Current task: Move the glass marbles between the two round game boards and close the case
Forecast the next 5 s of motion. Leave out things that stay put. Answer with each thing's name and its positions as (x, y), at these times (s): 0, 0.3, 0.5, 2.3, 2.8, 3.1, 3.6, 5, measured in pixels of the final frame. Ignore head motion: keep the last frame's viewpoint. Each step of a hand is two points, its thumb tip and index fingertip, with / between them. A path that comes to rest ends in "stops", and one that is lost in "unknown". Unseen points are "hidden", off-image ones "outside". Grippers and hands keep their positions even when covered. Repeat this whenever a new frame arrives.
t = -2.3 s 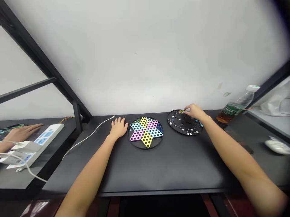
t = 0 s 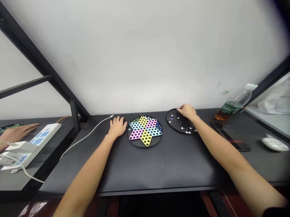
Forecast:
bunch of yellow glass marbles: (180, 110) (181, 110) (181, 110) (193, 108) (186, 109) (195, 104) (187, 110) hidden
right hand: (178, 109)/(180, 109) (178, 111)/(180, 110) (179, 111)/(180, 110) (187, 102)/(190, 105) (182, 109)/(184, 109) (192, 97)/(194, 101) (184, 110)/(188, 111) (146, 132)/(153, 135)

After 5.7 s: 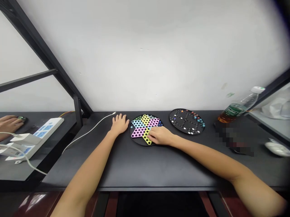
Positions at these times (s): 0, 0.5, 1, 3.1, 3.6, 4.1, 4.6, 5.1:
bunch of red glass marbles: (193, 113) (193, 113) (193, 113) (193, 113) (199, 112) (199, 114) (203, 110) (193, 111)
right hand: (148, 136)/(152, 138) (149, 136)/(153, 138) (169, 110)/(171, 114) (200, 103)/(203, 106) (198, 112)/(200, 113) (196, 115)/(200, 115) (199, 106)/(201, 107) (190, 112)/(192, 112)

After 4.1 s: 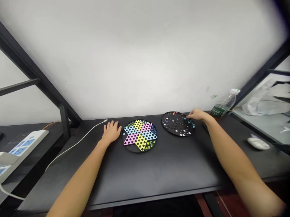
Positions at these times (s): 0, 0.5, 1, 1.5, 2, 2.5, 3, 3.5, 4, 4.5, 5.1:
bunch of red glass marbles: (188, 116) (191, 113) (183, 114) (189, 110) (179, 112) (176, 113) (187, 108) (185, 112) (179, 113) (168, 117) (148, 133)
right hand: (187, 118)/(190, 117) (188, 108)/(190, 109) (181, 115)/(182, 115) (187, 106)/(189, 107) (176, 109)/(177, 110) (175, 114)/(175, 114) (184, 101)/(186, 104) (180, 105)/(183, 109) (175, 113)/(179, 115) (165, 112)/(165, 113) (125, 146)/(128, 144)

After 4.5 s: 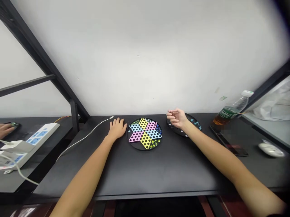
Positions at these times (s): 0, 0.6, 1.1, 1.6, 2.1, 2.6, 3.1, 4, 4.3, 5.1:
bunch of red glass marbles: (174, 116) (153, 131) (135, 143) stops
bunch of light blue glass marbles: (197, 124) (197, 124) (197, 124) (197, 124) (197, 124) (198, 124) (197, 123) (203, 124) (199, 121) (206, 122)
right hand: (171, 111)/(171, 112) (130, 142)/(133, 141) (129, 144)/(132, 142) (127, 146)/(131, 144) (192, 127)/(193, 127) (197, 126)/(199, 127) (198, 124)/(200, 125) (207, 119)/(206, 119) (197, 119)/(199, 122) (203, 119)/(205, 119)

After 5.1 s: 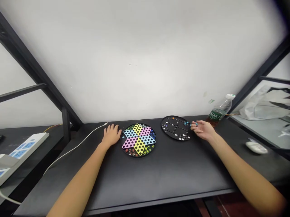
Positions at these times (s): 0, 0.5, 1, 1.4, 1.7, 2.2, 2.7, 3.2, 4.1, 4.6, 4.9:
bunch of light blue glass marbles: (197, 125) (197, 127) (190, 125) (200, 127) (200, 126) (188, 124) (197, 123) (192, 122) (194, 124) (181, 116) (143, 120)
right hand: (195, 122)/(196, 122) (193, 123)/(194, 122) (189, 127)/(189, 126) (194, 119)/(195, 122) (194, 117)/(197, 122) (184, 124)/(186, 125) (196, 119)/(196, 119) (189, 119)/(191, 122) (189, 116)/(190, 119) (178, 111)/(181, 113) (137, 115)/(141, 121)

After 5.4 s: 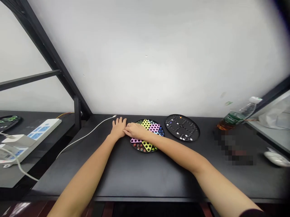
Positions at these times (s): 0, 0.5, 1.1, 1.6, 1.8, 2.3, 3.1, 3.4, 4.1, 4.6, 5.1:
round black perforated lid with printed game board: (182, 128) (182, 128) (182, 128) (182, 128) (182, 128) (182, 128) (182, 128) (182, 128) (182, 128) (179, 117) (146, 134)
single orange glass marble: (180, 117) (180, 117) (180, 117) (180, 117) (180, 117) (181, 117) (163, 135) (164, 132) hidden hidden hidden
right hand: (122, 133)/(127, 132) (124, 132)/(126, 131) (123, 130)/(126, 128) (127, 124)/(130, 126) (145, 115)/(147, 117) (180, 118)/(183, 119) (164, 137)/(164, 138) (166, 135)/(166, 135) (190, 121)/(191, 122) (186, 102)/(184, 100) (138, 157)/(136, 151)

